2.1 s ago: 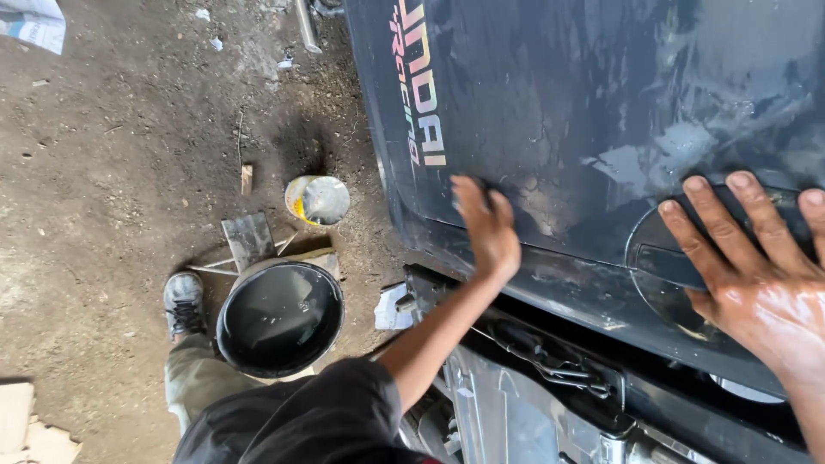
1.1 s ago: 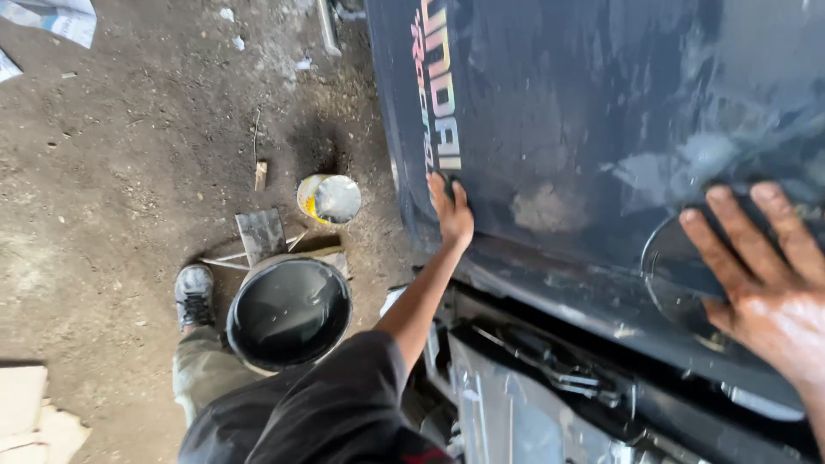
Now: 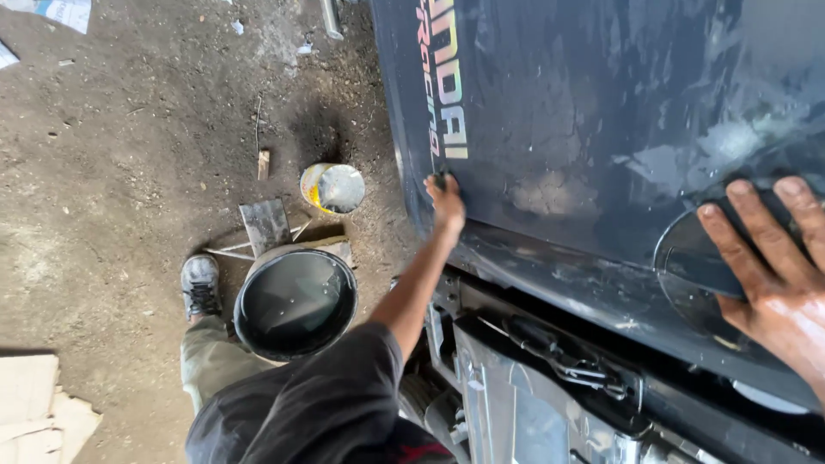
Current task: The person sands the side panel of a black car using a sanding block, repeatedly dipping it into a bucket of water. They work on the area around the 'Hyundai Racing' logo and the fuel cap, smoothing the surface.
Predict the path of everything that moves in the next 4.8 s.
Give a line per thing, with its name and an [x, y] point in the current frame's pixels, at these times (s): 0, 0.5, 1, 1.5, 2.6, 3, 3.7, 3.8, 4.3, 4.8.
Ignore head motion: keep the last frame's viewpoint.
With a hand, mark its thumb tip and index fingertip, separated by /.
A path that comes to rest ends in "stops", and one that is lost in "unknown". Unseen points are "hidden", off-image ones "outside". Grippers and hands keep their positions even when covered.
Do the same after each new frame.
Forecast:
grey-green sandpaper block: [438, 184] [479, 219] [434, 195] [465, 208] [574, 240] [622, 219] [507, 126] [588, 204] [571, 172] [610, 78]
left hand: [448, 185]/[438, 180] [476, 205]/[478, 214] [451, 187]/[429, 191] [476, 197]/[448, 197] [611, 271]/[582, 213] [658, 266]/[644, 199] [563, 157]/[524, 109] [612, 241]/[587, 175] [611, 228]/[597, 165] [675, 171]/[644, 92]
right hand: [724, 286]/[704, 212] [722, 288]/[703, 213] [694, 286]/[699, 201] [711, 284]/[699, 199] [785, 280]/[788, 178] [803, 260]/[780, 184] [757, 273]/[754, 174] [745, 269]/[749, 169] [737, 277]/[752, 172] [733, 278]/[749, 174]

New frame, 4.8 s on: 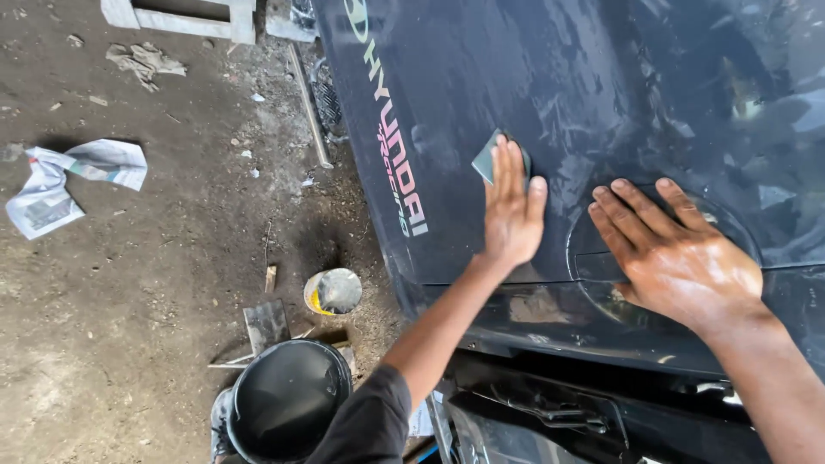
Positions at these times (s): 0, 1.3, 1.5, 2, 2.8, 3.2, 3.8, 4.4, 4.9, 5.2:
grey-green sandpaper block: [499, 160] [533, 247] [496, 217] [545, 254] [556, 237] [524, 231] [468, 232] [526, 228] [448, 246] [513, 237]
left hand: [554, 210]/[525, 166] [561, 275]/[533, 229] [546, 247]/[515, 207] [579, 290]/[557, 240] [581, 276]/[550, 227] [555, 264]/[536, 223] [506, 241]/[478, 214] [556, 269]/[532, 224] [498, 256]/[468, 228] [534, 263]/[500, 224]

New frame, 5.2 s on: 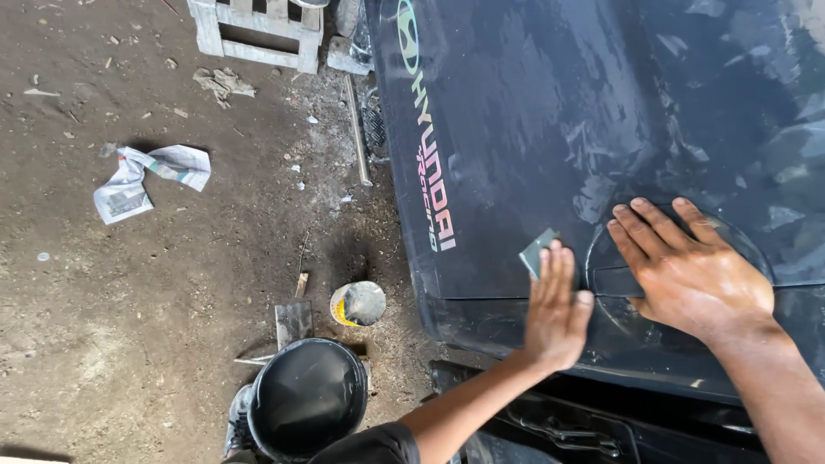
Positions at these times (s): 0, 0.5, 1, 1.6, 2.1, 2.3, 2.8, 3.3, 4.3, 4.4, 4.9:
grey-green sandpaper block: [544, 256] [506, 271] [481, 275] [562, 256] [541, 250] [468, 269] [486, 269] [557, 268] [446, 282] [463, 285] [472, 275]
left hand: [563, 281]/[533, 245] [544, 287]/[516, 258] [509, 271]/[484, 254] [578, 289]/[552, 249] [564, 280]/[538, 244] [500, 264]/[478, 248] [518, 273]/[491, 254] [576, 303]/[552, 260] [451, 280]/[462, 288] [466, 281]/[456, 274] [479, 273]/[464, 259]
right hand: [636, 301]/[616, 221] [657, 307]/[629, 225] [652, 304]/[621, 221] [637, 301]/[616, 219] [638, 302]/[613, 221] [636, 305]/[613, 222] [644, 314]/[614, 228] [617, 302]/[603, 234] [632, 294]/[605, 224] [631, 289]/[605, 224] [627, 287]/[602, 222]

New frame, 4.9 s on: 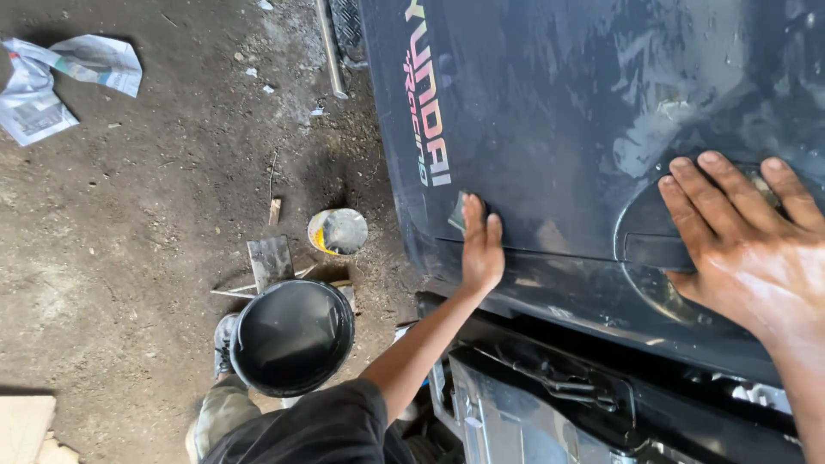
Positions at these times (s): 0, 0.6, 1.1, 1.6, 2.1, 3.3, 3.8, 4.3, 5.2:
grey-green sandpaper block: [467, 214] [433, 215] [467, 259] [566, 189] [528, 190] [524, 190] [577, 229] [622, 157] [507, 173]
left hand: [476, 214]/[458, 194] [449, 207]/[431, 200] [476, 248]/[455, 233] [587, 234]/[578, 191] [557, 223]/[544, 185] [564, 226]/[543, 184] [610, 264]/[615, 212] [628, 231]/[639, 179] [550, 217]/[539, 177]
right hand: [685, 267]/[674, 182] [683, 264]/[670, 183] [683, 267]/[671, 188] [690, 275]/[680, 191] [690, 272]/[686, 186] [674, 279]/[668, 185] [671, 281]/[675, 180] [674, 287]/[679, 177] [662, 285]/[672, 176]

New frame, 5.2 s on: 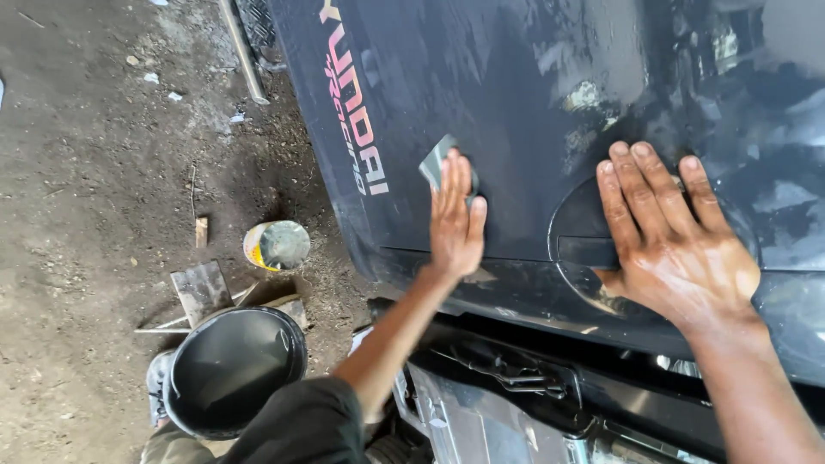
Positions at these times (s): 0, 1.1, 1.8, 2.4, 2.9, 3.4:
grey-green sandpaper block: [446, 166] [374, 212] [382, 228] [406, 220] [460, 220] [480, 219]
left hand: [496, 210]/[480, 167] [393, 205]/[397, 210] [402, 222]/[383, 213] [437, 221]/[410, 202] [488, 245]/[446, 211] [475, 246]/[436, 211]
right hand: [611, 271]/[611, 160] [625, 249]/[620, 158] [611, 232]/[626, 155] [613, 258]/[605, 153] [616, 262]/[606, 148] [604, 249]/[605, 152]

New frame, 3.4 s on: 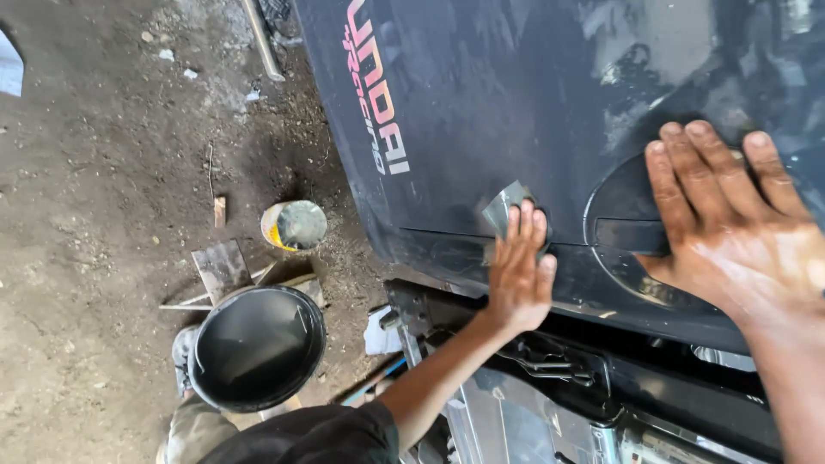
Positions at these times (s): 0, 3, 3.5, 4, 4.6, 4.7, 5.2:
grey-green sandpaper block: [514, 214] [360, 193] [354, 231] [348, 231] [399, 235] [395, 222] [388, 147]
left hand: [508, 241]/[470, 204] [370, 203]/[362, 190] [369, 239]/[355, 232] [365, 245]/[345, 209] [419, 230]/[409, 216] [412, 218]/[402, 204] [412, 164]/[398, 143]

